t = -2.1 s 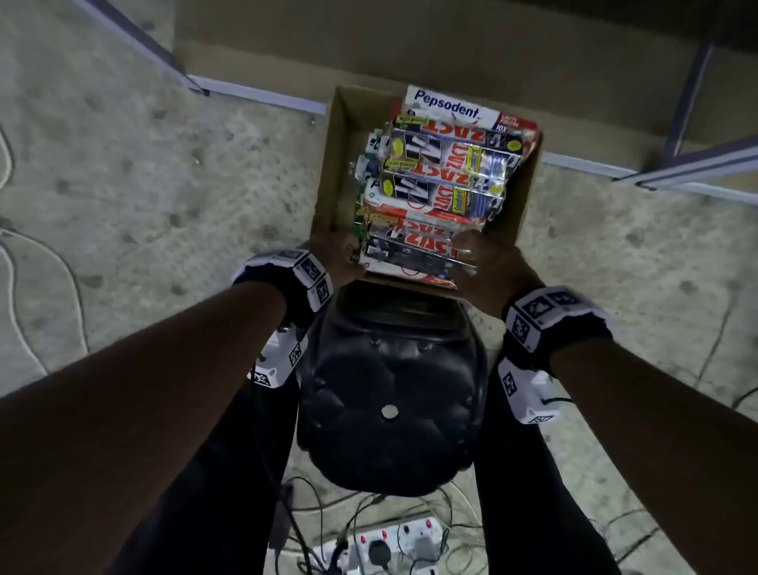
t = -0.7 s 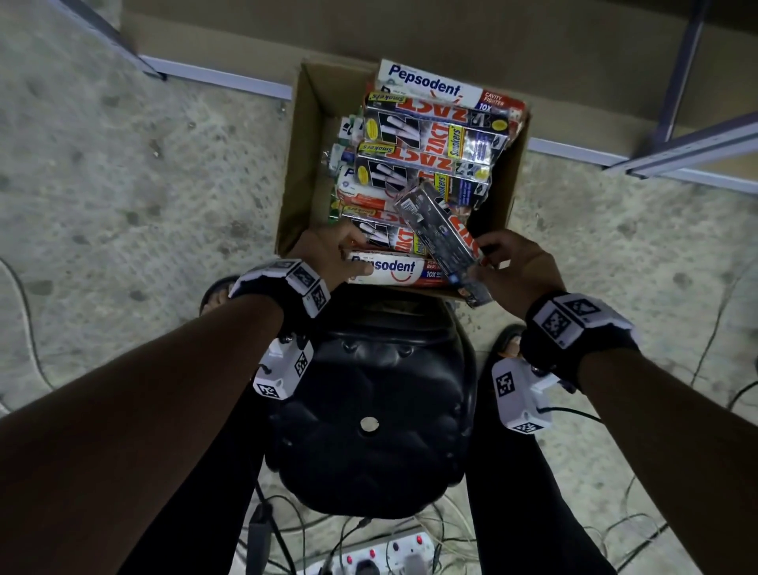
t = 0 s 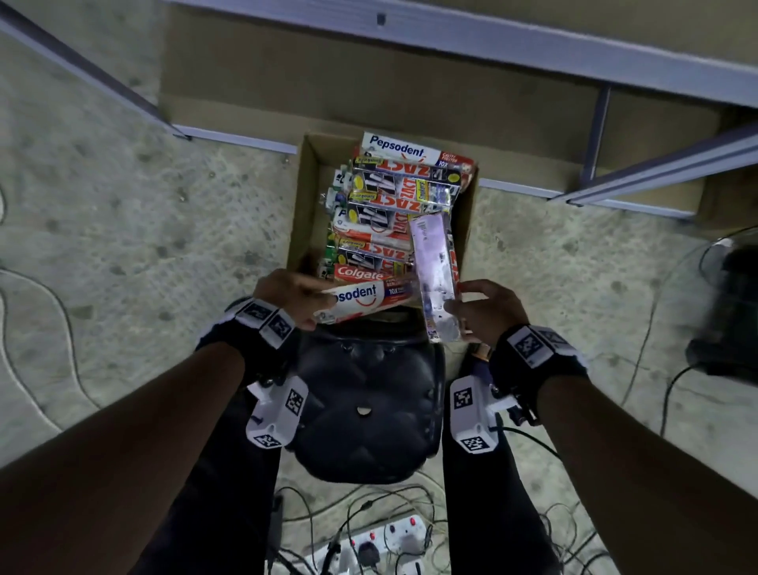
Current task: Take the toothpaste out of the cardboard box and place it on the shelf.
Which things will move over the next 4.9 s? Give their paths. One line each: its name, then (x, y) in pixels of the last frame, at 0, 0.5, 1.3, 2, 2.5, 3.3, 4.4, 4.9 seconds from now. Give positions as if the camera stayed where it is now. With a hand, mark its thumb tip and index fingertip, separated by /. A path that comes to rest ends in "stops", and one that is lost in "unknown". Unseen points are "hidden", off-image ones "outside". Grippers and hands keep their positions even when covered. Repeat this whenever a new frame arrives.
white and red Pepsodent toothpaste box: (361, 298) (356, 247) (361, 245) (363, 251) (359, 264) hidden hidden hidden
dark Zact Smokers toothpaste box: (435, 276) (423, 254) (403, 249) (409, 251) (433, 267) (748, 477) hidden hidden
left hand: (334, 298)/(334, 285) (338, 289)/(334, 287) (351, 287)/(342, 276) (364, 268)/(359, 251) (356, 288)/(348, 258) (211, 503)/(193, 302) unknown
right hand: (440, 302)/(448, 291) (432, 286)/(433, 275) (390, 263)/(417, 243) (397, 265)/(420, 247) (413, 290)/(438, 267) (589, 546)/(626, 386) unknown

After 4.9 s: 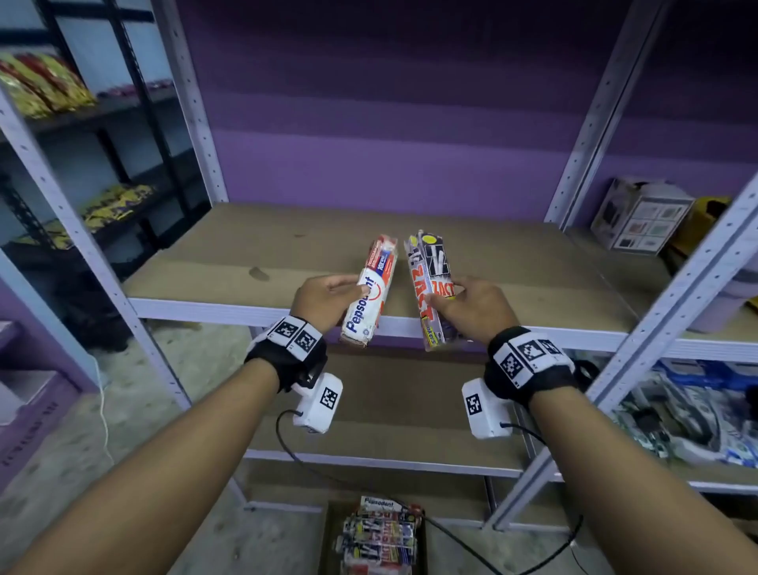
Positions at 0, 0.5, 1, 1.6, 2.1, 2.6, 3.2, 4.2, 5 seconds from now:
white and red Pepsodent toothpaste box: (370, 290) (369, 289) (368, 286) (371, 279) (377, 262) (375, 264) (372, 269) hidden hidden
dark Zact Smokers toothpaste box: (430, 289) (419, 291) (422, 288) (421, 279) (417, 265) (418, 265) (419, 269) hidden hidden
dark Zact Smokers toothpaste box: hidden hidden hidden hidden hidden hidden hidden (374, 567) outside
left hand: (367, 289)/(364, 279) (366, 277)/(366, 278) (373, 305)/(368, 284) (372, 310)/(374, 286) (378, 287)/(377, 268) (374, 296)/(373, 284) (379, 401)/(375, 397) (354, 574)/outside outside
right hand: (428, 295)/(436, 291) (418, 290)/(431, 280) (423, 313)/(424, 295) (436, 306)/(424, 289) (432, 294)/(414, 273) (438, 308)/(421, 289) (428, 410)/(422, 405) outside outside

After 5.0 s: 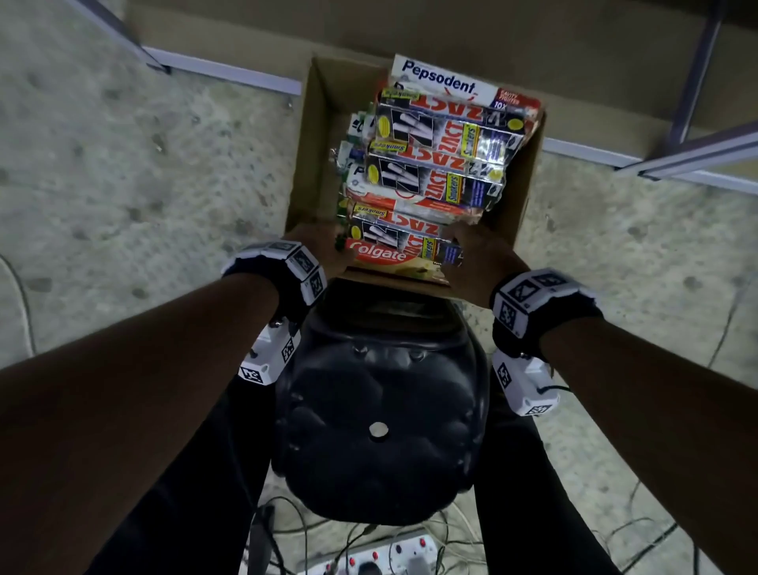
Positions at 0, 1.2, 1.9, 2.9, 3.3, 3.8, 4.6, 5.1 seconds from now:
yellow and red Colgate toothpaste box: (397, 260) (413, 263) (411, 261) (389, 230) (387, 217) (394, 220) (395, 226) (405, 197)
dark Zact Smokers toothpaste box: (404, 239) (433, 222) (452, 226) (460, 245) (454, 245) (450, 244) (452, 245) (491, 243)
left hand: (358, 246)/(343, 237) (382, 254)/(373, 231) (388, 253)/(385, 239) (350, 273)/(346, 247) (358, 284)/(359, 248) (369, 284)/(361, 256) (385, 257)/(377, 233) (377, 250)/(371, 208)
right hand: (444, 262)/(443, 235) (471, 256)/(465, 221) (479, 264)/(473, 234) (457, 293)/(453, 283) (450, 285)/(452, 273) (448, 282)/(452, 262) (429, 260)/(472, 230) (460, 266)/(506, 226)

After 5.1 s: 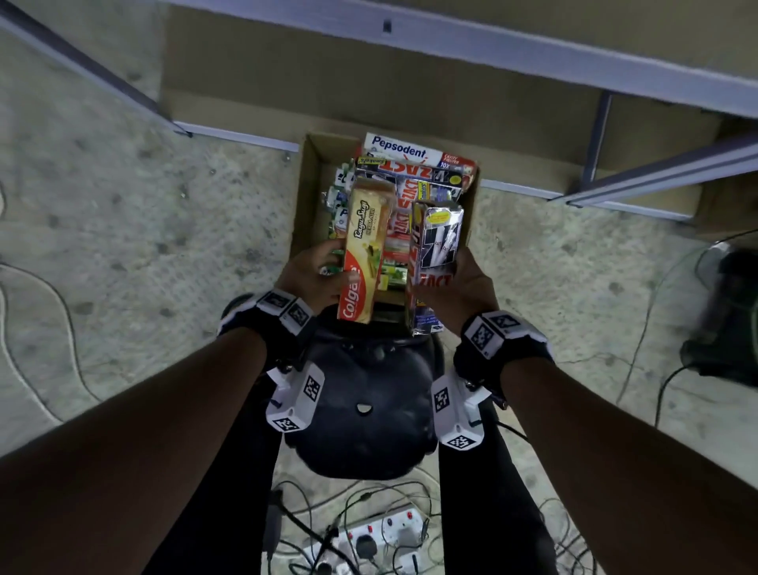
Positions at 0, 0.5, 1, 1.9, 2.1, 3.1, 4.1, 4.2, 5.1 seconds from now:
yellow and red Colgate toothpaste box: (365, 253) (357, 284) hidden hidden hidden hidden hidden hidden hidden
dark Zact Smokers toothpaste box: (435, 268) (496, 308) hidden hidden hidden hidden hidden hidden hidden
left hand: (356, 276)/(352, 247) (353, 315)/(335, 266) (264, 485)/(249, 281) unknown
right hand: (413, 285)/(447, 255) (456, 328)/(490, 276) (637, 546)/(701, 380) unknown

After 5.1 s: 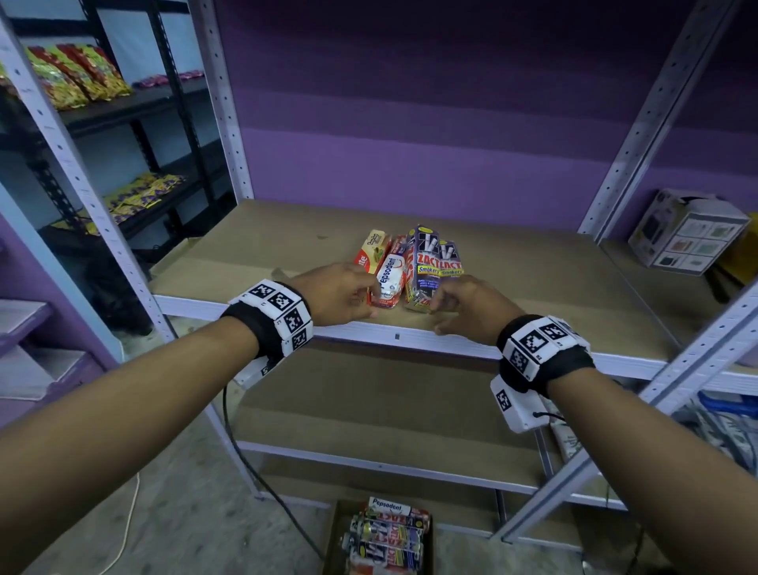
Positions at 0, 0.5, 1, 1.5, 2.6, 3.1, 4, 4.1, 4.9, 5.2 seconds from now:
red and white Pepsodent toothpaste box: (380, 569) (380, 569) (380, 569) (380, 569) (380, 569) (378, 561) (368, 572) (368, 568) outside outside
dark Zact Smokers toothpaste box: (387, 555) (387, 555) (387, 555) (387, 555) (381, 549) (384, 546) (403, 565) (403, 567) outside outside
left hand: (376, 312)/(377, 297) (389, 404)/(388, 390) (381, 512)/(378, 518) (362, 564)/(357, 566) (357, 569)/(354, 548) (358, 572)/(356, 546) outside outside outside outside
right hand: (438, 333)/(436, 314) (440, 419)/(437, 409) (425, 535)/(426, 531) (418, 574)/outside (398, 564)/(402, 544) (406, 557)/(401, 539) outside outside outside outside

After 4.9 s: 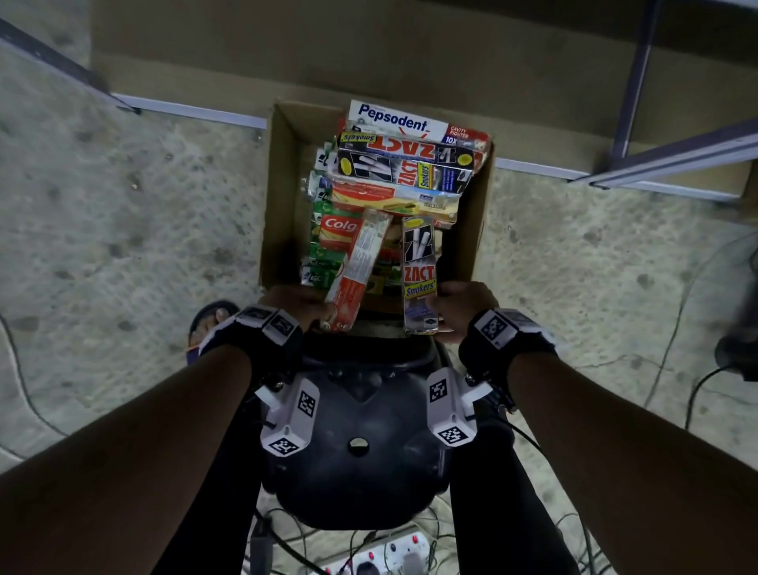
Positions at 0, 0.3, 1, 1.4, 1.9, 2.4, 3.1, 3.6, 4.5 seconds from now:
red and white Pepsodent toothpaste box: (356, 270) (353, 269) (356, 268) (353, 268) (329, 278) hidden hidden hidden hidden
dark Zact Smokers toothpaste box: (419, 274) (418, 272) (417, 272) (423, 270) (458, 279) (657, 459) hidden hidden hidden
left hand: (338, 302)/(337, 301) (339, 295)/(329, 296) (374, 277)/(344, 251) (368, 277)/(345, 250) (358, 283)/(327, 241) (343, 389)/(311, 301) unknown
right hand: (420, 297)/(420, 300) (421, 290)/(424, 295) (391, 269)/(397, 270) (404, 272)/(416, 284) (419, 287)/(440, 269) (497, 387)/(530, 332) unknown

